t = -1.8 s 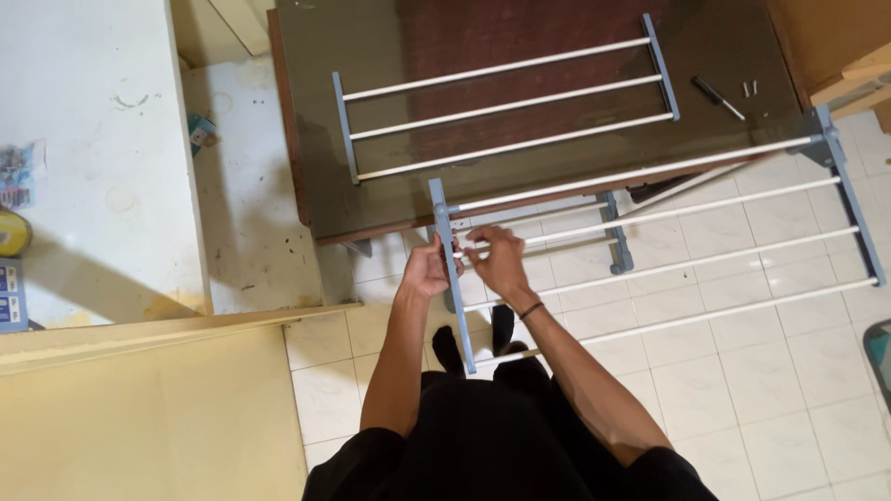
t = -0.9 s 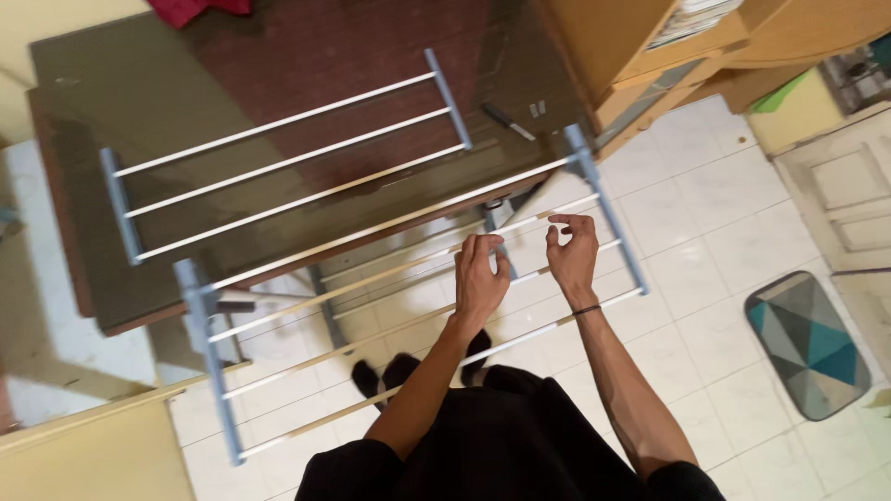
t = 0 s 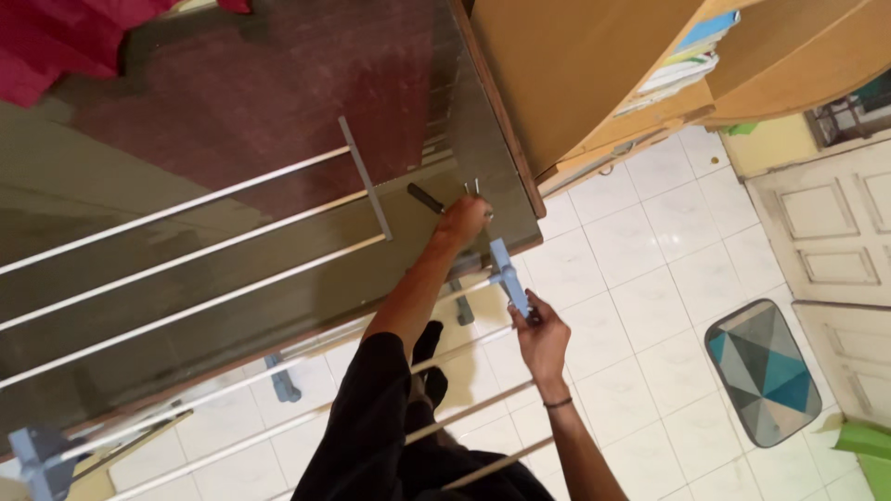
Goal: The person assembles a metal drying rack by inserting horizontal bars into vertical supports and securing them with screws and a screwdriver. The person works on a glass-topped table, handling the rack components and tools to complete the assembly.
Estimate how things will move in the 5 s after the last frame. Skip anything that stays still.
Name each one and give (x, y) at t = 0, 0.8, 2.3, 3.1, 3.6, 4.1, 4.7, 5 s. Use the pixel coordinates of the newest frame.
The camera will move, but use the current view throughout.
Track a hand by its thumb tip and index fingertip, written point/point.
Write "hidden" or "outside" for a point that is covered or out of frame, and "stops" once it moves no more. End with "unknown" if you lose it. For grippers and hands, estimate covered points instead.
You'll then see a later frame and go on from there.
left hand: (487, 220)/(487, 215) (453, 300)/(457, 286) (62, 441)/(72, 419) (58, 439)/(70, 426) (57, 441)/(71, 428) (58, 441)/(71, 428) (78, 429)/(89, 420) (67, 434)/(37, 437)
right hand: (513, 307)/(528, 292) (461, 315)/(456, 297) (90, 427)/(83, 417) (87, 414)/(110, 416) (90, 410)/(119, 411) (97, 418)/(112, 405) (102, 409)/(142, 412) (146, 389)/(144, 367)

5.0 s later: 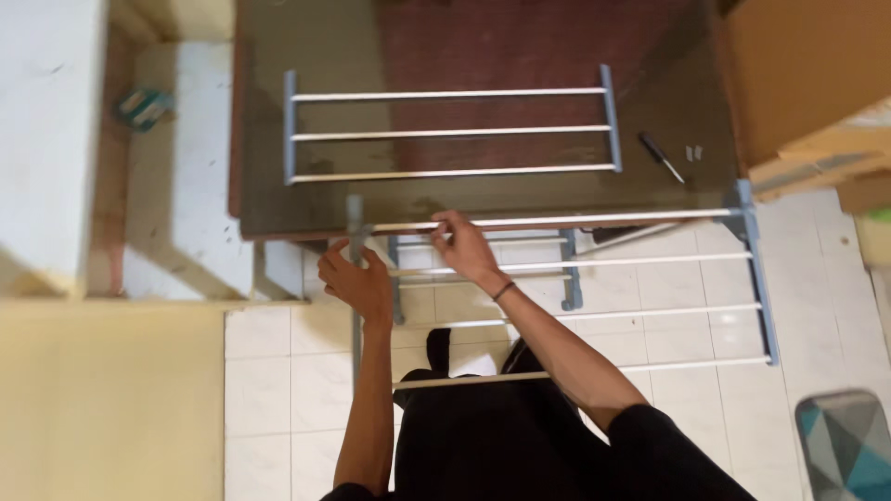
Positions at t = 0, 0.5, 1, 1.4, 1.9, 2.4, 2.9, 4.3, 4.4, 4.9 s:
black-handled screwdriver: (661, 157) (661, 157) (641, 148) (699, 149) (797, 231) (782, 234) (787, 228) (803, 229) (800, 227) (792, 223)
left hand: (364, 252)/(346, 246) (616, 185)/(612, 172) (655, 141)/(628, 147) (712, 150)/(703, 142) (744, 226)/(741, 213) (706, 234)/(713, 226) (718, 229)/(721, 226) (726, 228)/(728, 227) (725, 229)/(727, 228) (717, 230)/(725, 229)
right hand: (435, 233)/(436, 215) (737, 182)/(738, 177) (788, 243)/(789, 233) (808, 223)/(832, 198) (803, 247)/(797, 227) (792, 242)/(785, 228) (796, 237)/(788, 222) (810, 237)/(805, 219) (809, 235)/(802, 222) (799, 229)/(794, 217)

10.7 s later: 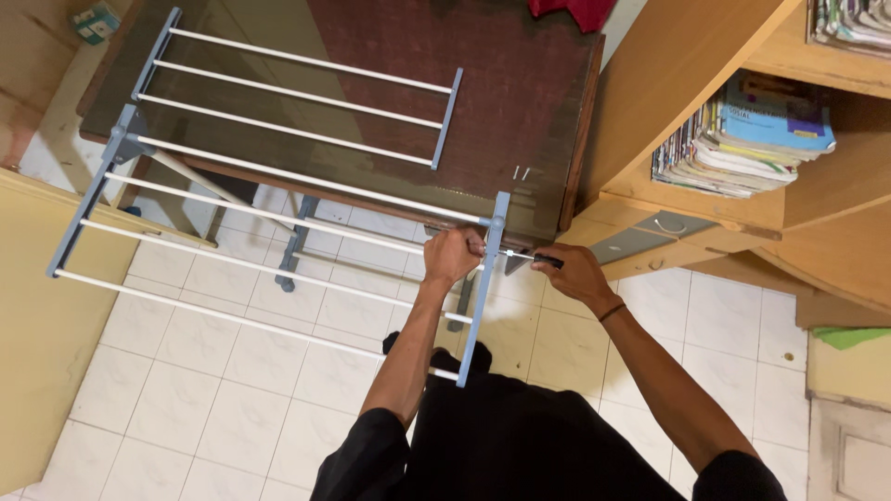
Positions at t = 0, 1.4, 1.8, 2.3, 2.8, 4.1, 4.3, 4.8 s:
black-handled screwdriver: (535, 257) (531, 255) (531, 253) (528, 233) (462, 235) (127, 183) (101, 171) (84, 153)
left hand: (478, 246)/(478, 244) (477, 246)/(479, 245) (474, 248)/(481, 246) (470, 252)/(484, 249) (442, 249)/(448, 240) (119, 205)/(122, 188) (91, 185)/(99, 173) (75, 156)/(81, 147)
right hand: (535, 265)/(538, 253) (532, 261)/(534, 266) (529, 265)/(536, 263) (524, 242)/(523, 240) (460, 249)/(462, 223) (118, 186)/(131, 180) (120, 170)/(126, 170) (153, 160)/(159, 154)

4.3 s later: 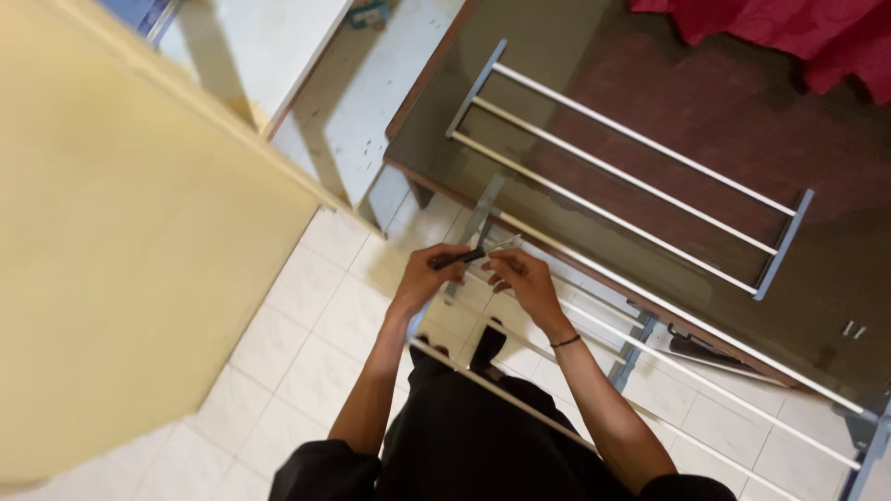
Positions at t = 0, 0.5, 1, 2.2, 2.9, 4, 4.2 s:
black-handled screwdriver: (472, 253) (443, 218) (450, 220) (454, 222) (457, 220) stops
left hand: (461, 267)/(467, 253) (434, 219)/(441, 210) (442, 220)/(450, 214) (449, 219)/(457, 213) stops
right hand: (499, 262)/(493, 257) (500, 238)/(501, 228) (507, 242)/(507, 242) (509, 243)/(508, 247) (509, 242)/(508, 245) (513, 247)/(506, 250) (513, 248)/(505, 251)

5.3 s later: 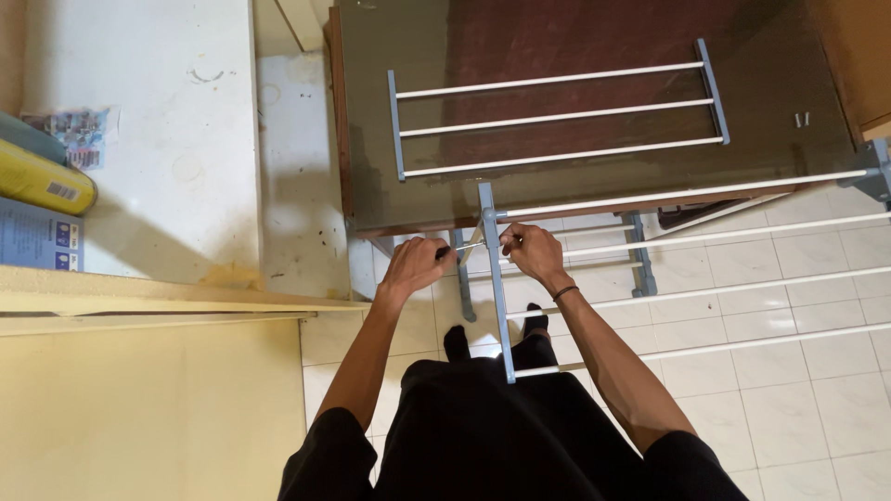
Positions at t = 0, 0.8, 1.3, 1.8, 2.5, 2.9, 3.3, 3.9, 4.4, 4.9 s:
black-handled screwdriver: (454, 249) (450, 243) (451, 247) (449, 248) (452, 244) (453, 246) (454, 242) (457, 244) (457, 244) (431, 253)
left hand: (448, 257)/(442, 260) (443, 251)/(446, 235) (448, 257)/(450, 246) (438, 259)/(448, 246) (443, 255)/(454, 239) (451, 252)/(455, 252) (452, 248)/(460, 236) (455, 250)/(463, 244) (456, 247)/(462, 246) (439, 248)/(437, 250)

